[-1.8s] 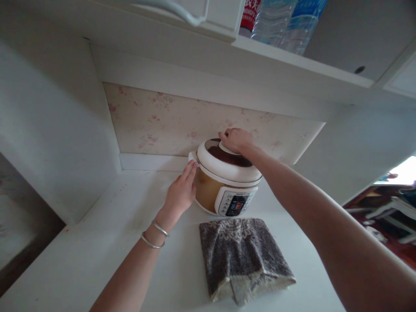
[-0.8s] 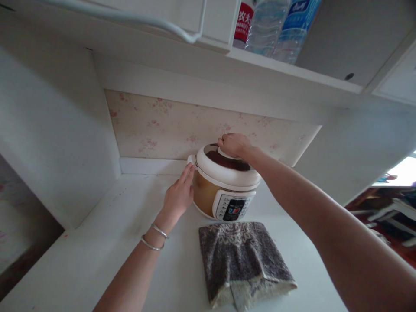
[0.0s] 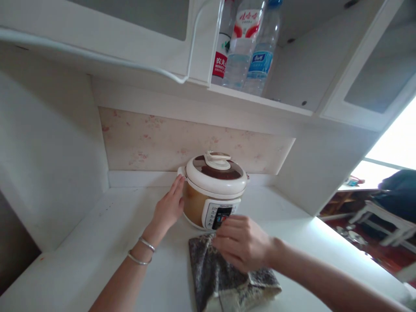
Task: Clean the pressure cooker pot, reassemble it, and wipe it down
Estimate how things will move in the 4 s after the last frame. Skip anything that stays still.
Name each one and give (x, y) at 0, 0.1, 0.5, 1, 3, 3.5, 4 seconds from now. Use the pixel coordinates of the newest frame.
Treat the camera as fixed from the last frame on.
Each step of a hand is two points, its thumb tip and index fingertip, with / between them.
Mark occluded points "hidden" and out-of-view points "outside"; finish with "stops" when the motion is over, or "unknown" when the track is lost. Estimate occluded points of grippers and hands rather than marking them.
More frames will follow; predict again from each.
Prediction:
gray-brown patterned cloth: (229, 276) (226, 267) (242, 253) (297, 217) (227, 181) (206, 176) hidden
left hand: (181, 198)/(184, 177) (182, 197)/(184, 177) (182, 197)/(185, 177) (184, 195)/(185, 176) (199, 169)/(198, 164) (222, 154)/(208, 162) unknown
right hand: (220, 249)/(211, 242) (224, 294)/(213, 267) (237, 271)/(227, 241) (299, 207)/(293, 203) (203, 189)/(207, 161) (247, 224)/(242, 224) (241, 236)/(235, 235)

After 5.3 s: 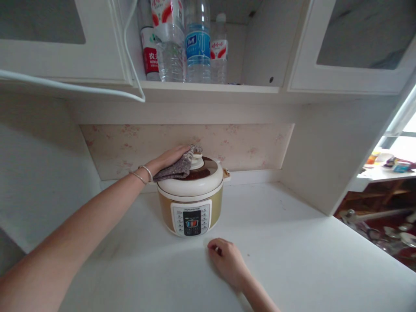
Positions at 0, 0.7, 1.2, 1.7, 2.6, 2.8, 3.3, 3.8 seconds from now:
gray-brown patterned cloth: (178, 165) (183, 179) (184, 164) (171, 167) (183, 228) (186, 241) (208, 204) (216, 193)
left hand: (190, 146)/(192, 148) (205, 175)/(204, 162) (202, 145)/(202, 149) (183, 147)/(186, 153) (185, 222)/(186, 207) (196, 241)/(209, 231) (227, 183)/(227, 173) (230, 174)/(226, 171)

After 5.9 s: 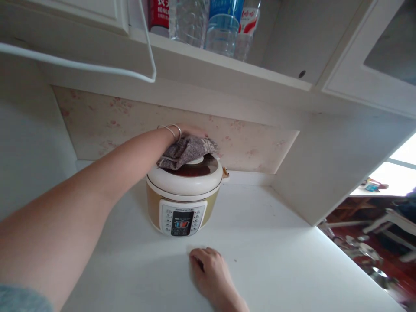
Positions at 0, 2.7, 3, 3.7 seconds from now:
gray-brown patterned cloth: (188, 151) (240, 244) (244, 252) (256, 278)
left hand: (208, 140)/(208, 141) (241, 233)/(237, 228) unknown
right hand: (195, 258)/(190, 261) (195, 304)/(190, 307) (277, 246)/(277, 241) (273, 261)/(273, 261)

